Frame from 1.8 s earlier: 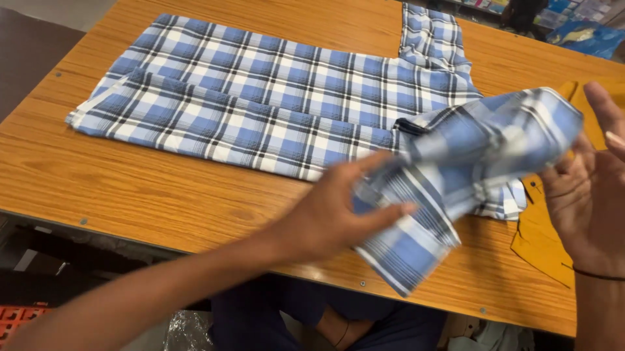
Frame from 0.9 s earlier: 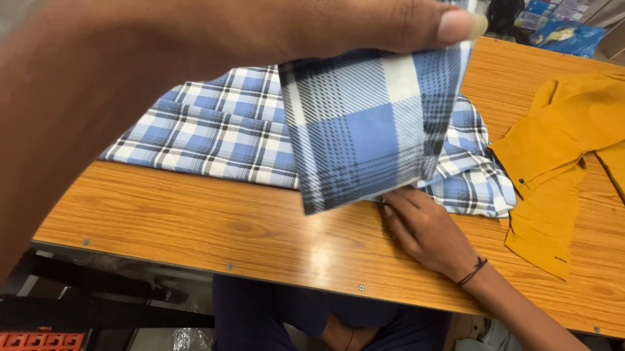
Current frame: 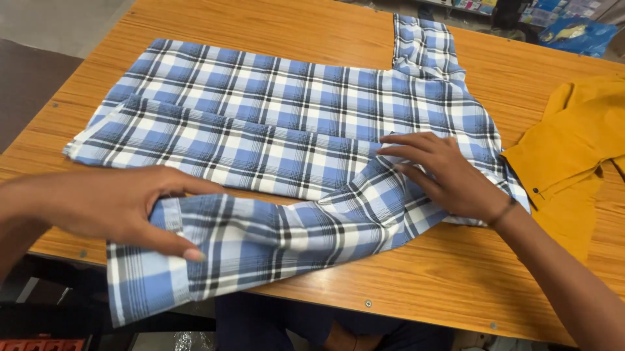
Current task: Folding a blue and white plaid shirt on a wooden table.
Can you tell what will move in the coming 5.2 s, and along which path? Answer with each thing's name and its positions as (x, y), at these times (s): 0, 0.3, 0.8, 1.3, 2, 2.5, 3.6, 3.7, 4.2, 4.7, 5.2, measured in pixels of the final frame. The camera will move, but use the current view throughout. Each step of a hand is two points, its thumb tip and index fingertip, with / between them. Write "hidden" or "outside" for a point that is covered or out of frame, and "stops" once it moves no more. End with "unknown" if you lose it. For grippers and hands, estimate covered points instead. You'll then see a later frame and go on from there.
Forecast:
left hand: (193, 251)/(206, 193) (173, 267)/(212, 203) (129, 154)/(136, 120) (127, 135)/(135, 120) (128, 143)/(131, 127) (124, 125)/(127, 108) (128, 131)/(132, 117) (125, 128)/(129, 117) (116, 125)/(119, 113) (126, 132)/(130, 118) (129, 137)/(125, 125)
right hand: (399, 171)/(386, 156) (386, 165)/(380, 163) (376, 125)/(376, 122) (430, 176)/(414, 155) (421, 175)/(412, 149) (374, 132)/(369, 125) (472, 238)/(463, 223) (476, 233)/(468, 219) (489, 243)/(477, 229) (485, 250)/(476, 236) (489, 251)/(470, 237)

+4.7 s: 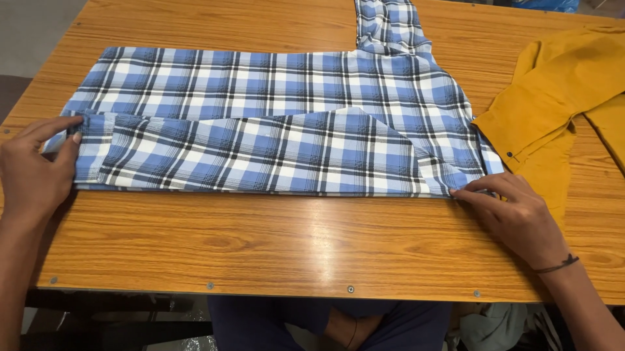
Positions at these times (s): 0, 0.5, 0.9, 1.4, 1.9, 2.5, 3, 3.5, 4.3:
blue and white plaid shirt: (278, 117) (281, 118) (282, 119) (285, 114) (290, 115) (280, 112) (271, 109) (269, 105) (280, 100)
left hand: (78, 136)/(79, 120) (83, 140)/(76, 128) (88, 146)/(68, 132) (292, 152)/(282, 115) (190, 150)/(175, 113) (159, 154)/(138, 117) (134, 160)/(108, 125) (111, 198)/(87, 168) (241, 221)/(240, 168)
right hand: (468, 205)/(457, 193) (472, 206)/(452, 194) (470, 207)/(455, 194) (325, 155)/(322, 117) (322, 157)/(330, 111) (405, 162)/(414, 121) (487, 200)/(482, 165) (441, 123)/(433, 113) (352, 80)/(348, 56)

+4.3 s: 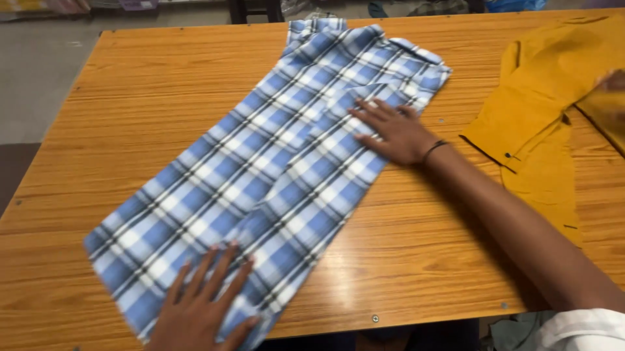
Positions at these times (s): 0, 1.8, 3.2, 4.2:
blue and white plaid shirt: (283, 171) (315, 158) (281, 186) (283, 221)
left hand: (253, 315)/(248, 257) (264, 297)/(268, 288) (138, 253)/(119, 209) (189, 261)/(178, 210)
right hand: (357, 138)/(350, 110) (411, 60)/(413, 35) (405, 249)/(402, 204) (395, 272)/(376, 218)

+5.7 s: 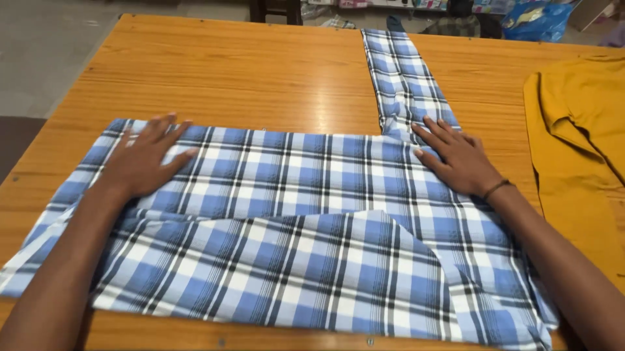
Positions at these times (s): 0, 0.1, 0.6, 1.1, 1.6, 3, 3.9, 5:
left hand: (187, 154)/(182, 123) (171, 149)/(163, 118) (165, 152)/(156, 129) (118, 128)/(108, 121) (90, 119)/(76, 106) (140, 143)/(122, 116) (136, 135)/(117, 110) (137, 126)/(129, 115)

